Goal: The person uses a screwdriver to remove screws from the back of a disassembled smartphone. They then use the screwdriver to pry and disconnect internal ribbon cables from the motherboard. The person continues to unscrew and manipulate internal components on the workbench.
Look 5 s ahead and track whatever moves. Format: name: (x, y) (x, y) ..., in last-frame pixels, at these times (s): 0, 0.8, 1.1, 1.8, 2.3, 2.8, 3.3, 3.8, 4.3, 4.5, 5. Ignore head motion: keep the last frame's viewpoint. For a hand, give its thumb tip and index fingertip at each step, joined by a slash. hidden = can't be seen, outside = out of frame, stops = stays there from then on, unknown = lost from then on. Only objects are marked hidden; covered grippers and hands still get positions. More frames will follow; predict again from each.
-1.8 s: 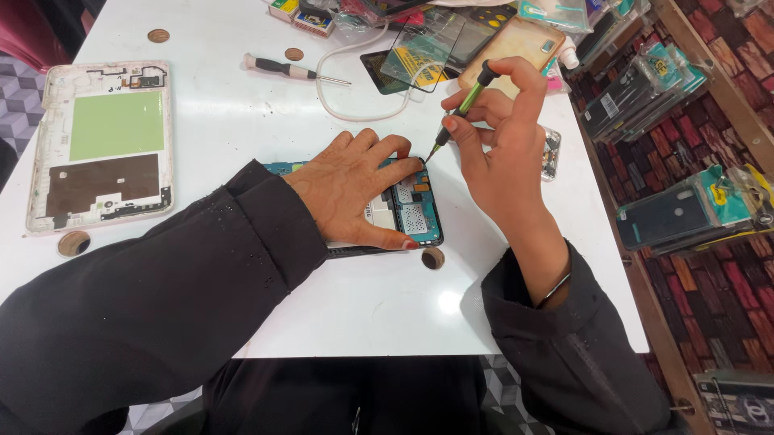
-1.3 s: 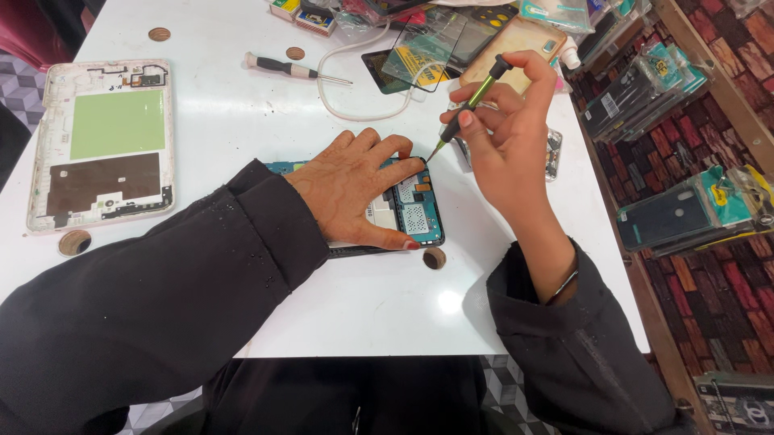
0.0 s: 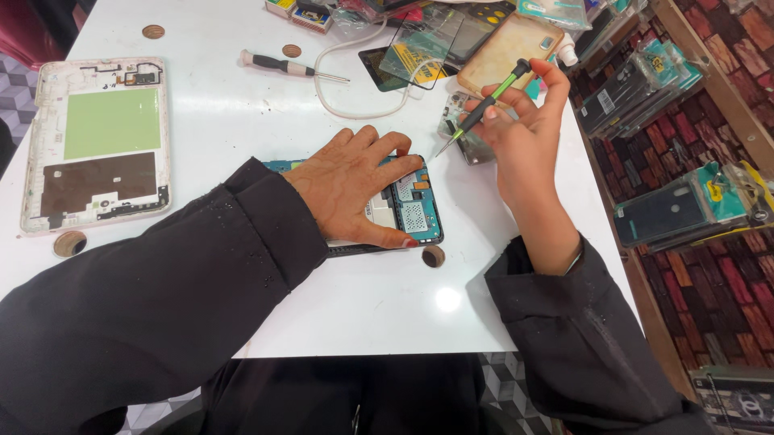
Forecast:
green and black screwdriver: (486, 105) (475, 104) (476, 103) (476, 104) (475, 105) (472, 101) (470, 100) (471, 103) (472, 104) (468, 120) (450, 147)
right hand: (491, 113)/(534, 59) (476, 117)/(518, 66) (475, 118)/(520, 64) (475, 119)/(520, 63) (476, 118)/(519, 65) (459, 113)/(515, 66) (456, 116)/(509, 56) (460, 117)/(516, 57) (470, 120)/(505, 66) (485, 127)/(501, 53) (433, 167)/(431, 94)

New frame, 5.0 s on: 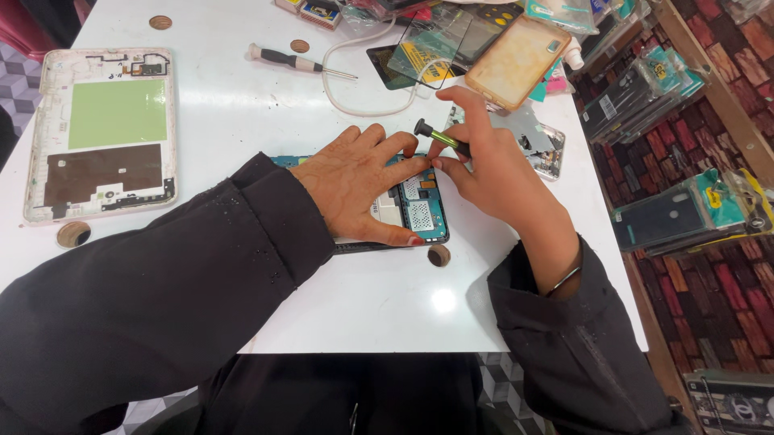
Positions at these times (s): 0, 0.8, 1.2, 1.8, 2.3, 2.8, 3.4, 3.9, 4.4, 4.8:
green and black screwdriver: (457, 145) (440, 143) (449, 140) (450, 152) (483, 110) (470, 109) (467, 108) (479, 112) (475, 115) (469, 115)
left hand: (418, 246)/(421, 163) (419, 248)/(410, 173) (424, 187)/(420, 158) (405, 179)/(424, 163) (216, 45)/(237, 33) (254, 80)/(258, 72) (252, 66)/(250, 66) (401, 230)/(416, 178) (406, 242)/(425, 185) (403, 240)/(424, 184)
right hand: (438, 164)/(440, 91) (438, 158)/(438, 131) (441, 158)/(449, 123) (438, 172)/(450, 121) (481, 106)/(497, 84) (458, 109)/(507, 74) (450, 129)/(497, 69) (463, 129)/(518, 81) (455, 132)/(510, 84) (451, 136)/(499, 79)

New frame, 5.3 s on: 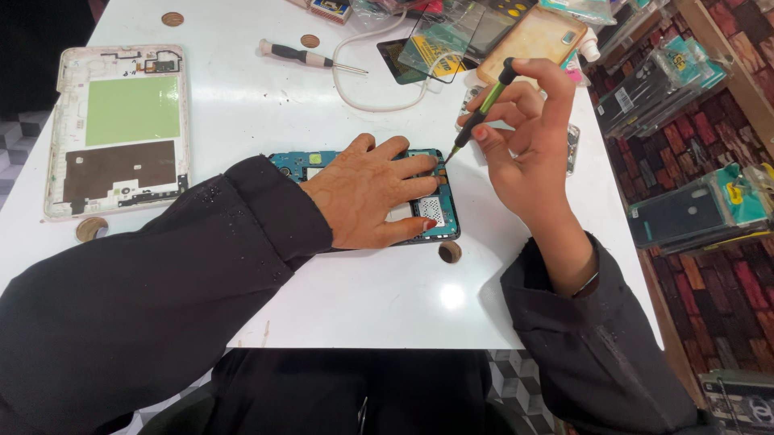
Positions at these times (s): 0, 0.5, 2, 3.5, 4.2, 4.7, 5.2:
green and black screwdriver: (483, 109) (483, 112) (486, 122) (488, 117) (468, 153) (454, 157) (439, 154)
left hand: (424, 229)/(427, 191) (422, 230)/(431, 190) (422, 234)/(434, 175) (424, 235)/(435, 177) (425, 233)/(435, 173) (427, 240)/(394, 191) (427, 242)/(396, 189)
right hand: (475, 129)/(519, 77) (473, 132)/(522, 82) (473, 140)/(523, 81) (477, 138)/(530, 78) (454, 177)/(469, 100) (445, 172)/(456, 132) (460, 177)/(452, 158)

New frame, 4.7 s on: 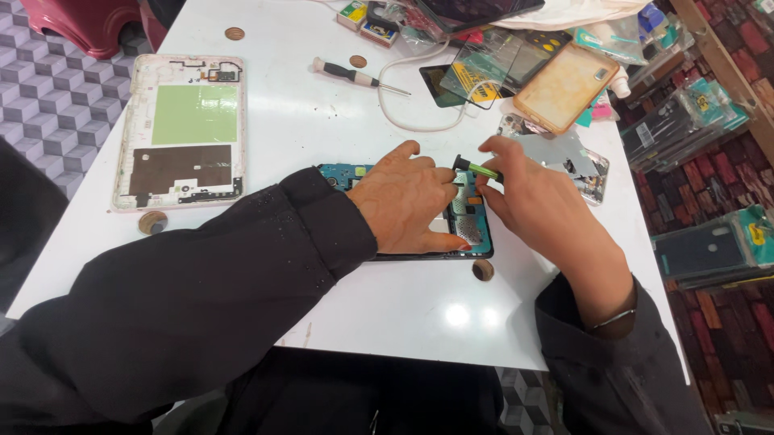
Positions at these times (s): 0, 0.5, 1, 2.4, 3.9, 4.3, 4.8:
green and black screwdriver: (491, 174) (476, 170) (495, 164) (483, 98) (526, 180) (529, 178) (530, 174)
left hand: (462, 251)/(430, 203) (462, 253)/(432, 201) (468, 255)/(448, 192) (465, 254)/(468, 191) (463, 249)/(467, 194) (464, 249)/(466, 194) (467, 253)/(465, 220)
right hand: (481, 187)/(495, 150) (494, 193)/(488, 175) (490, 177)/(508, 161) (471, 101)/(522, 55) (519, 192)/(572, 148) (515, 193)/(575, 148) (521, 189)/(583, 140)

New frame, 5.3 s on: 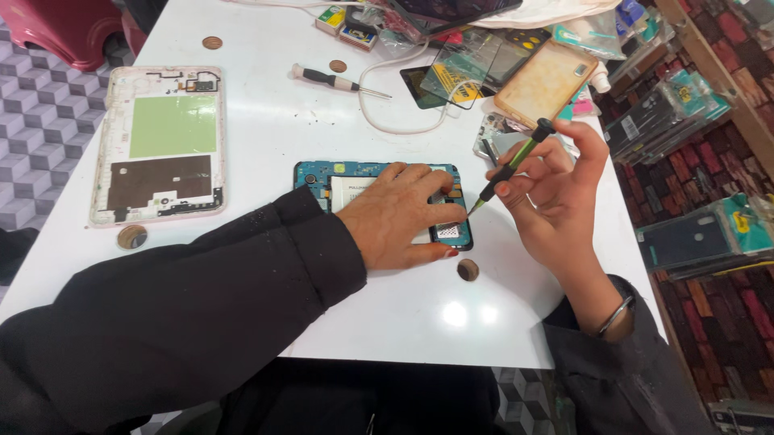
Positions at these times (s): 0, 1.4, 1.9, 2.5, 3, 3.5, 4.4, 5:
green and black screwdriver: (510, 167) (505, 165) (511, 161) (506, 165) (513, 165) (523, 160) (535, 149) (533, 150)
left hand: (450, 258)/(459, 224) (444, 236)/(452, 207) (449, 238)/(452, 206) (446, 240)/(457, 212) (445, 240)/(456, 213) (444, 240)/(459, 214) (452, 249)/(449, 237) (456, 231)/(456, 229)
right hand: (497, 185)/(556, 129) (501, 198)/(543, 125) (510, 182)/(549, 123) (495, 182)/(546, 126) (512, 173)/(558, 130) (519, 169)/(571, 126) (530, 159)/(591, 121) (529, 160)/(586, 123)

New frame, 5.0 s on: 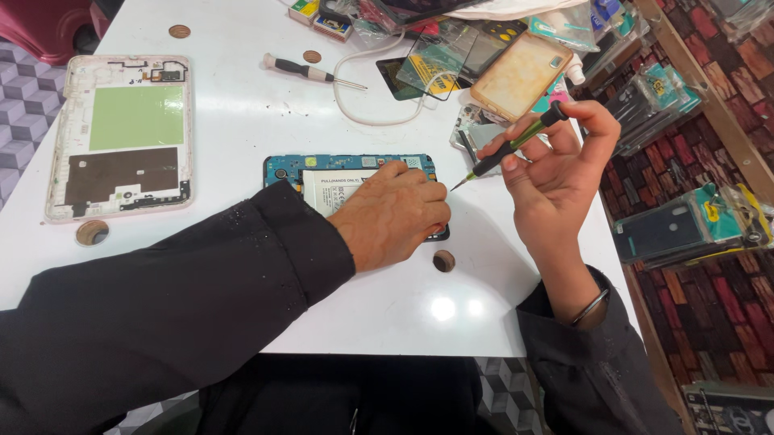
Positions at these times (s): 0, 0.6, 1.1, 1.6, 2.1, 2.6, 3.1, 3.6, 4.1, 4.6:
green and black screwdriver: (509, 146) (489, 152) (466, 155) (416, 167) (440, 143) (511, 128) (487, 138) (480, 140) (486, 135) (466, 130)
opened phone with blue circuit board and battery: (356, 199) (356, 205) (354, 214) stops
left hand: (434, 228)/(434, 226) (424, 233)/(441, 218) (347, 95)/(361, 81) (298, 97)/(297, 98) (309, 108)/(307, 103) (385, 232)/(382, 184) (412, 238)/(389, 186) (411, 242)/(400, 183) (410, 244)/(416, 193) (413, 243)/(408, 194)
right hand: (506, 156)/(560, 118) (484, 163)/(531, 123) (448, 192)/(496, 115) (378, 219)/(398, 120) (426, 154)/(435, 122) (481, 129)/(503, 121) (452, 141)/(481, 127) (456, 144)/(506, 114) (460, 143)/(530, 87) (451, 136)/(498, 76)

